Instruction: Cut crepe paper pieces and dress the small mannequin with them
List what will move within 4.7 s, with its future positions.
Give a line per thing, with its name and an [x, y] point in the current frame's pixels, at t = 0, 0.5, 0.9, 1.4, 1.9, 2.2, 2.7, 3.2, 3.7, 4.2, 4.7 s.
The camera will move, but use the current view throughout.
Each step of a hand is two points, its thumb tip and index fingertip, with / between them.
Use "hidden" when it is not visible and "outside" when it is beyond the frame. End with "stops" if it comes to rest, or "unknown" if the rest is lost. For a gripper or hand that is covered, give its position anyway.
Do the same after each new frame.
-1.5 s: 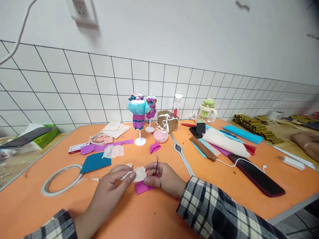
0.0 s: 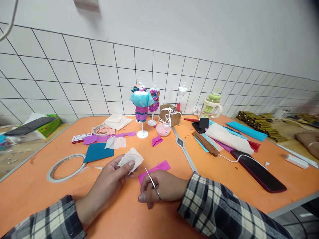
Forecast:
pale pink crepe paper piece: [132, 159] [134, 163] [136, 161] [137, 162] [137, 164] [137, 164] [138, 164] stops
left hand: [135, 162]/[135, 160] [138, 164]/[136, 165] [142, 166]/[140, 160] [145, 168]/[140, 161] [145, 169]/[140, 158] [143, 168]/[139, 158] [143, 167]/[139, 157] [144, 168]/[140, 158] [146, 169]/[141, 158] stops
right hand: [135, 206]/[144, 198] [136, 200]/[142, 191] [135, 206]/[144, 200] [134, 207]/[143, 201] [133, 199]/[144, 201] [134, 206]/[146, 203] [134, 200]/[146, 205] [134, 204]/[148, 206] [134, 202]/[146, 206] stops

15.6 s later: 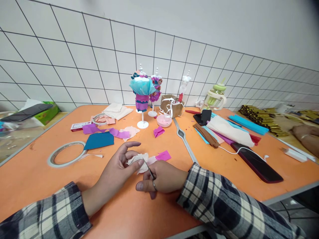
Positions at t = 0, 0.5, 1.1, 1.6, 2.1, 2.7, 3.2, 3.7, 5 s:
right hand: [133, 193]/[148, 193] [135, 187]/[149, 192] [134, 189]/[147, 189] [134, 188]/[147, 190] [134, 188]/[148, 189] [135, 188]/[147, 189] [135, 187]/[146, 189] [135, 194]/[150, 187] [135, 192]/[149, 186]

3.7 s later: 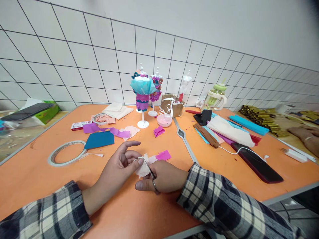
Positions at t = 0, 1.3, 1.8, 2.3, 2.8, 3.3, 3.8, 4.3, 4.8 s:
right hand: [135, 194]/[150, 187] [135, 192]/[149, 186] [135, 187]/[147, 186] [135, 187]/[147, 189] [135, 187]/[144, 189] [136, 185]/[142, 188] [135, 189]/[148, 185] [135, 189]/[147, 188] [134, 193]/[149, 192]

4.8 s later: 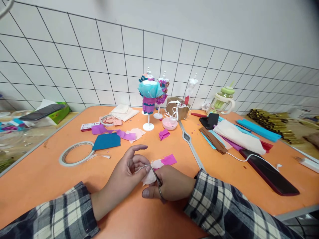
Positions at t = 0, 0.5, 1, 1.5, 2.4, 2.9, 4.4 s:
pale pink crepe paper piece: [149, 175] [148, 175] [148, 175] [147, 176] [148, 184] stops
left hand: [150, 165]/[145, 149] [150, 165]/[145, 148] [149, 164]/[145, 146] [150, 164]/[146, 145] [153, 173]/[154, 168] [154, 174]/[155, 168] [156, 173]/[150, 176]
right hand: [140, 197]/[154, 197] [142, 193]/[152, 198] [141, 198]/[154, 196] [141, 196]/[153, 199] [144, 208]/[152, 211] [149, 206]/[151, 209] [148, 202]/[151, 208]

